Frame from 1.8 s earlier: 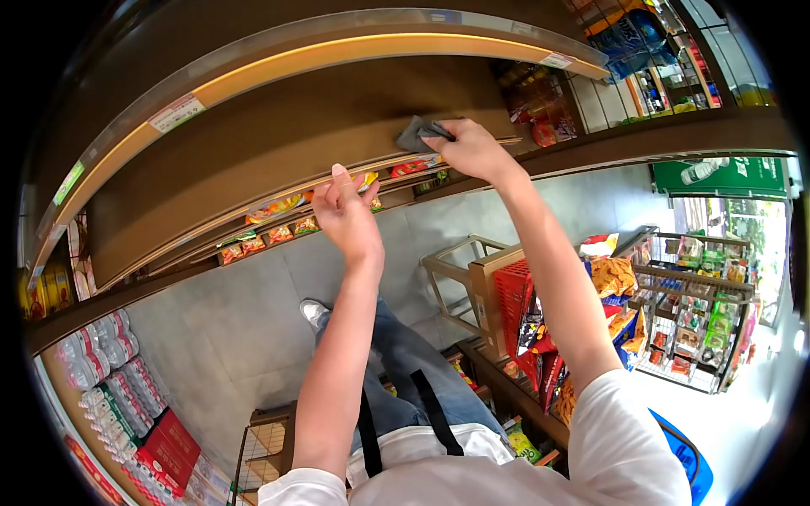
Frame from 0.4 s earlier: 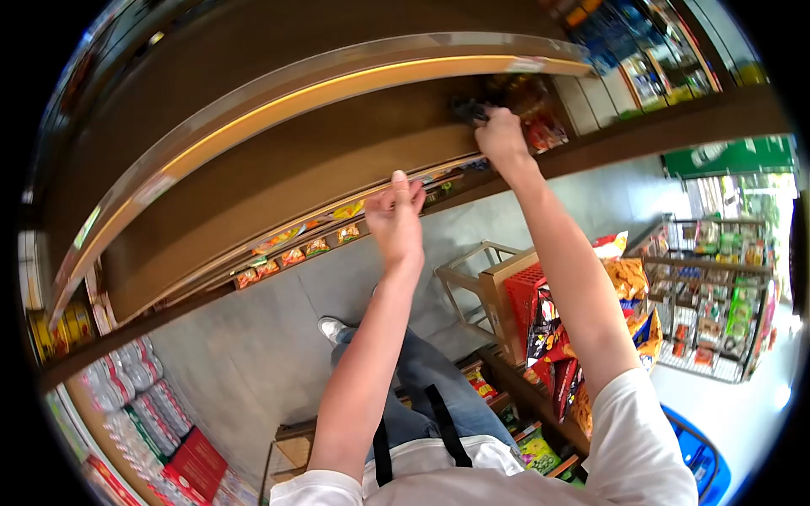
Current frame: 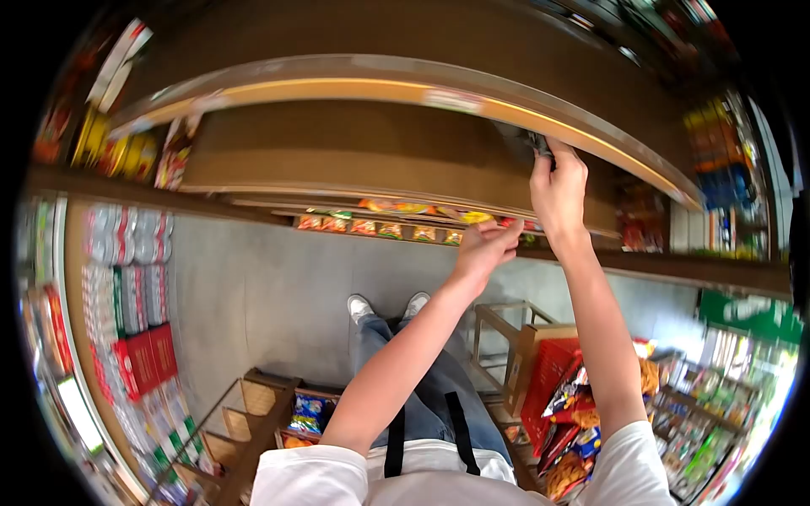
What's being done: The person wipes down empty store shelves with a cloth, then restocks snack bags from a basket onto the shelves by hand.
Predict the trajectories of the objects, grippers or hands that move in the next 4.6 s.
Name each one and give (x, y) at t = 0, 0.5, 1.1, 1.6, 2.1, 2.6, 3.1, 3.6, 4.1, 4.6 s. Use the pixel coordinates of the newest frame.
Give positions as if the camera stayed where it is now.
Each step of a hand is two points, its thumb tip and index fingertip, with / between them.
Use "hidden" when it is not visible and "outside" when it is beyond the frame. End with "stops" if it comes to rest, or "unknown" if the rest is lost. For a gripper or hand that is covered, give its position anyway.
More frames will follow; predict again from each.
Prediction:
dark gray cleaning cloth: (538, 143) (243, 163) (192, 176) (207, 168) (206, 164) (218, 163) (222, 165) (235, 164) (277, 165) (304, 169)
left hand: (518, 220)/(505, 226) (309, 311)/(309, 288) (272, 323)/(277, 306) (274, 310)/(278, 298) (201, 185)/(202, 190) (196, 188)/(192, 190) (216, 193)/(184, 177) (214, 190)/(183, 176) (215, 189)/(183, 175) (288, 202)/(228, 169)
right hand: (544, 150)/(541, 126) (225, 165)/(239, 126) (181, 181)/(180, 158) (196, 174)/(196, 151) (191, 171)/(198, 149) (204, 168)/(207, 144) (209, 171)/(210, 147) (223, 174)/(224, 143) (260, 173)/(270, 147) (288, 177)/(295, 153)

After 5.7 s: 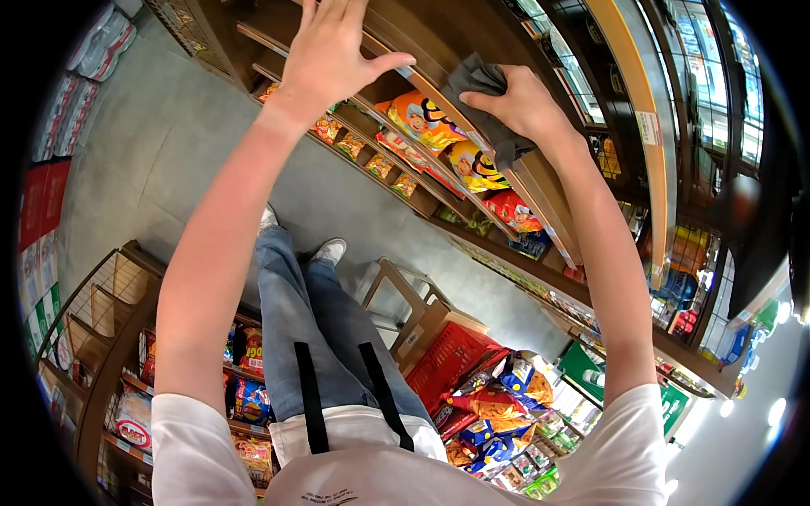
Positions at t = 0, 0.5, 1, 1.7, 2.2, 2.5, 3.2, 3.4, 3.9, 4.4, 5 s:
dark gray cleaning cloth: (485, 106) (507, 132) (524, 155) (560, 214) (571, 225) (572, 228) (581, 250) (581, 252) (580, 253) (587, 255) (586, 276)
left hand: (407, 57)/outside (482, 144)/(455, 47) (492, 148)/(472, 69) (489, 142)/(474, 70) (559, 242)/(575, 204) (557, 234)/(571, 201) (560, 235)/(570, 201) (564, 239)/(575, 205) (574, 256)/(585, 217) (577, 258)/(582, 214) (477, 280)/(438, 221)
right hand: (467, 98)/(479, 84) (491, 126)/(503, 114) (507, 154)/(522, 132) (551, 210)/(565, 197) (562, 227)/(572, 211) (566, 228)/(577, 209) (576, 245)/(591, 232) (574, 250)/(587, 235) (575, 252)/(590, 234) (593, 263)/(594, 257) (589, 260)/(588, 250)

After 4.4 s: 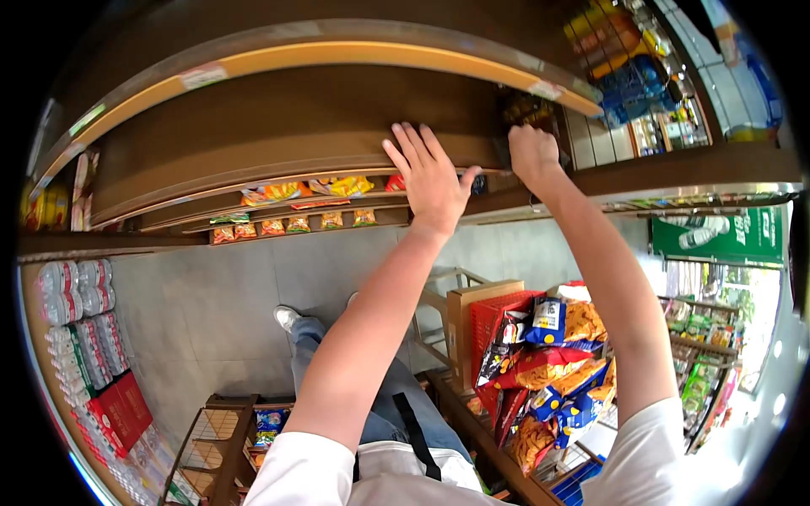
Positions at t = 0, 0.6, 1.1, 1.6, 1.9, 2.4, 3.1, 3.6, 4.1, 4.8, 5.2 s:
dark gray cleaning cloth: (505, 151) (319, 233) (119, 349) (91, 334) (116, 294) (125, 268) (97, 238) (100, 236) (107, 233) (116, 236) (125, 232)
left hand: (477, 168)/(424, 127) (262, 309)/(233, 283) (118, 357)/(122, 331) (77, 348)/(76, 338) (113, 312)/(111, 300) (133, 271)/(120, 266) (102, 243)/(89, 241) (109, 237)/(96, 235) (116, 235)/(103, 230) (125, 236)/(113, 232) (138, 233)/(126, 227)
right hand: (519, 152)/(517, 145) (288, 223)/(305, 206) (96, 344)/(101, 330) (92, 312)/(97, 303) (125, 286)/(118, 279) (127, 258)/(116, 251) (100, 225)/(92, 216) (100, 223)/(95, 208) (108, 226)/(110, 199) (113, 221)/(114, 197) (114, 213)/(114, 194)

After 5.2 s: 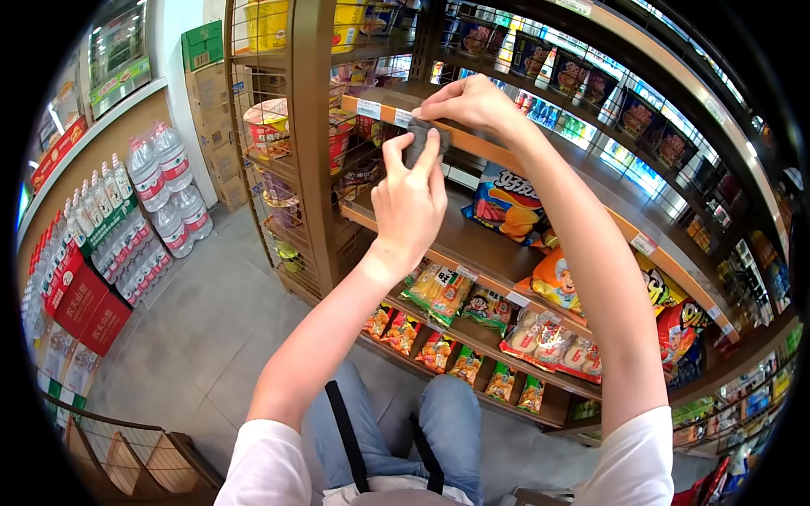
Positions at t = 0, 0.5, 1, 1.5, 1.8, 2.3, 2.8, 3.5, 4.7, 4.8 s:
dark gray cleaning cloth: (425, 140) (427, 140) (458, 153) (469, 156) (459, 164) (467, 156) (484, 160) (510, 173) (560, 203) (575, 214)
left hand: (436, 163)/(439, 137) (437, 158)/(436, 135) (468, 177)/(464, 152) (479, 178)/(478, 155) (479, 181)/(480, 163) (476, 179)/(478, 155) (493, 184)/(490, 157) (516, 196)/(519, 167) (560, 226)/(573, 198) (572, 238)/(584, 209)
right hand: (420, 116)/(428, 110) (561, 167)/(561, 143) (557, 177)/(557, 170) (552, 161)/(556, 154) (448, 120)/(420, 96) (519, 130)/(518, 108) (548, 172)/(553, 172) stops

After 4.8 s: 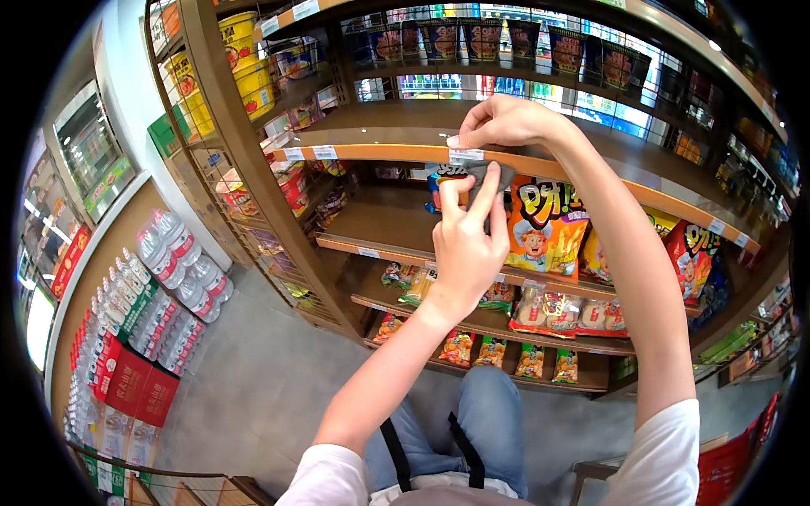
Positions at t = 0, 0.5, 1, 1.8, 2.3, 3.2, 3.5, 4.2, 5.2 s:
dark gray cleaning cloth: (490, 177) (491, 177) (493, 181) (554, 209) (576, 224) (633, 239) (639, 209) (681, 224) (709, 236)
left hand: (497, 202)/(497, 169) (499, 201)/(498, 170) (509, 212)/(497, 163) (552, 208)/(543, 172) (569, 209)/(563, 180) (626, 237)/(629, 210) (636, 221)/(645, 199) (674, 238)/(688, 220) (706, 253)/(713, 233)
right hand: (448, 150)/(466, 144) (479, 95)/(488, 116) (585, 159)/(608, 171) (583, 163)/(611, 182) (594, 167)/(612, 186) (587, 159)/(599, 177) (693, 161)/(687, 165) (719, 215)/(720, 210) (720, 218)/(720, 212)

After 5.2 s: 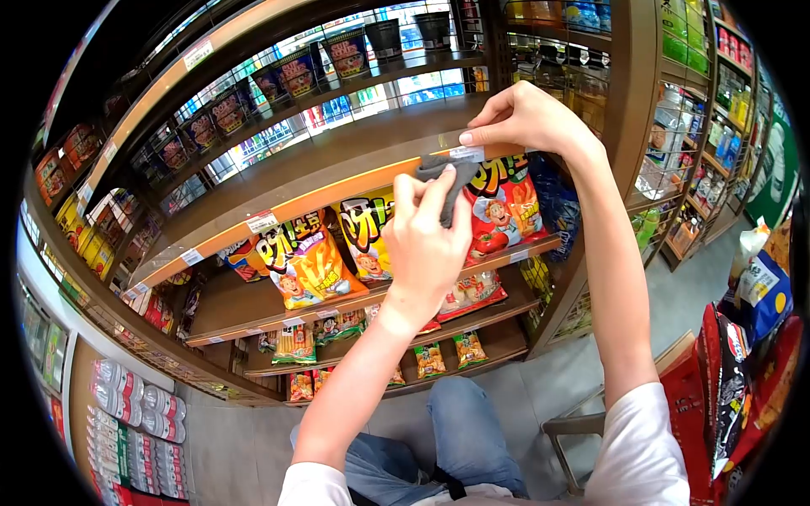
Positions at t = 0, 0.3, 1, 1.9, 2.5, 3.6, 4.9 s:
dark gray cleaning cloth: (448, 177) (480, 168) (511, 164) (563, 148) (378, 257) (93, 251) hidden
left hand: (458, 198)/(452, 171) (495, 197)/(487, 169) (526, 191)/(518, 159) (584, 172)/(579, 139) (386, 287)/(373, 253) (102, 258)/(107, 245) unknown
right hand: (466, 143)/(481, 132) (469, 141)/(480, 129) (531, 128)/(526, 120) (531, 131)/(525, 118) (543, 125)/(532, 119) (92, 229)/(94, 214) unknown

